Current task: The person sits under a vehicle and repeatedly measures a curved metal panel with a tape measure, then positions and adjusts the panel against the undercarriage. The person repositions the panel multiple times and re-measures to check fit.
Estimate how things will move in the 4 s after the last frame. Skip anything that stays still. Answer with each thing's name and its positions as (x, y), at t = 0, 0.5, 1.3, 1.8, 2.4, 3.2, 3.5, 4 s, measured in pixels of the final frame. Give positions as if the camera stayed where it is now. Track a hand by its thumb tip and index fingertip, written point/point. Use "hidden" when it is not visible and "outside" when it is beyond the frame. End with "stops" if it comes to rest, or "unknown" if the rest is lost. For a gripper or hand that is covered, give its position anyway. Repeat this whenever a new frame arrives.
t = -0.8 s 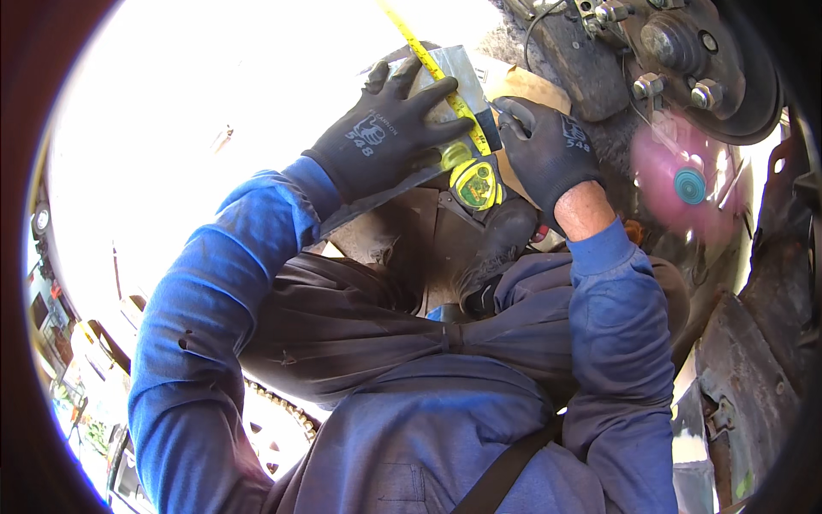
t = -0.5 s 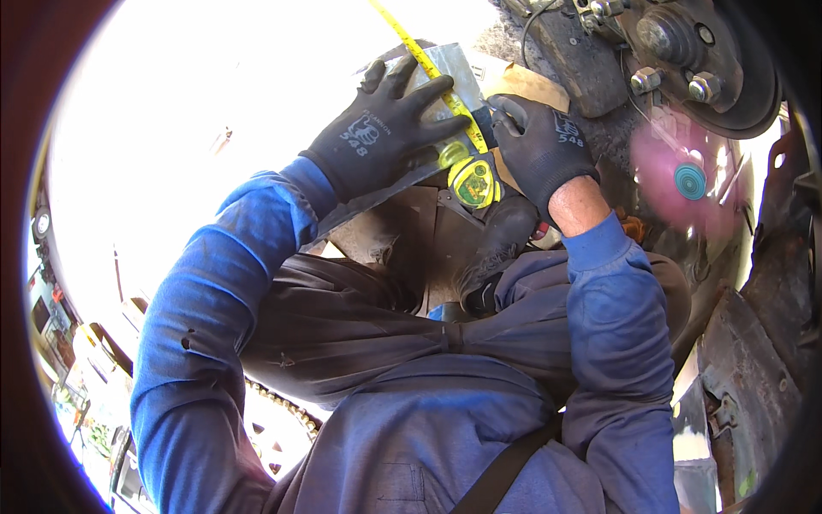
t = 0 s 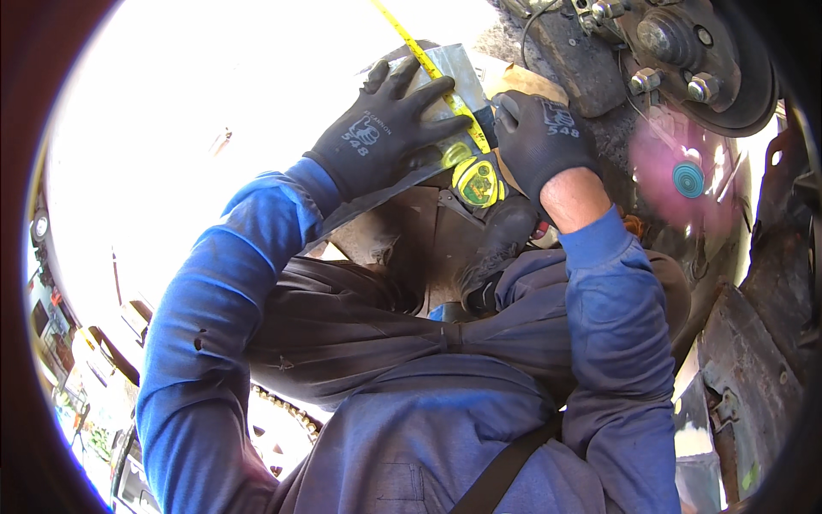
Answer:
curved sheet metal panel: (414, 118) (421, 150) (433, 134) (346, 157) (362, 146) (362, 158) (363, 142) (352, 140)
yellow tape measure: (477, 182) (476, 181) (489, 186) (531, 186) (548, 151) stops
thin metal scribe: (497, 108) (509, 120) (527, 138) hidden hidden hidden hidden hidden
left hand: (436, 154)/(467, 122) (441, 147)/(460, 110) (439, 137)/(453, 71) (299, 135)/(311, 90) (324, 252)/(290, 232) (335, 217)/(344, 189) (326, 210)/(330, 176) (323, 211)/(318, 171)
right hand: (503, 116)/(504, 106) (446, 47)/(449, 41) (498, 147)/(501, 142) (544, 159)/(560, 149) (468, 226)/(472, 199) (471, 192)/(482, 173) (472, 184)/(479, 158) (479, 178)/(475, 155)

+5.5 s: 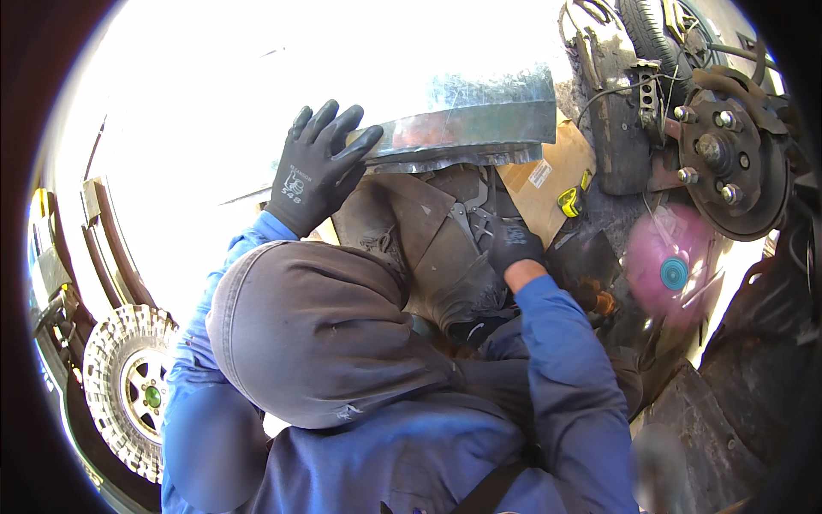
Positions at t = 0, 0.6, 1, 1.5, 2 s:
curved sheet metal panel: (411, 116) (422, 114) (431, 114) (458, 111) (459, 127)
long metal tin snips: (492, 203) (611, 210) (577, 124) (579, 110) hidden
left hand: (358, 165)/(378, 128) (385, 86)/(384, 68) (440, 85)/(442, 51) (432, 156)/(460, 103) (417, 189)/(449, 134)
right hand: (494, 239)/(500, 219) (620, 254)/(630, 215) (582, 156)/(578, 132) (570, 106)/(564, 111) (520, 93)/(528, 88)

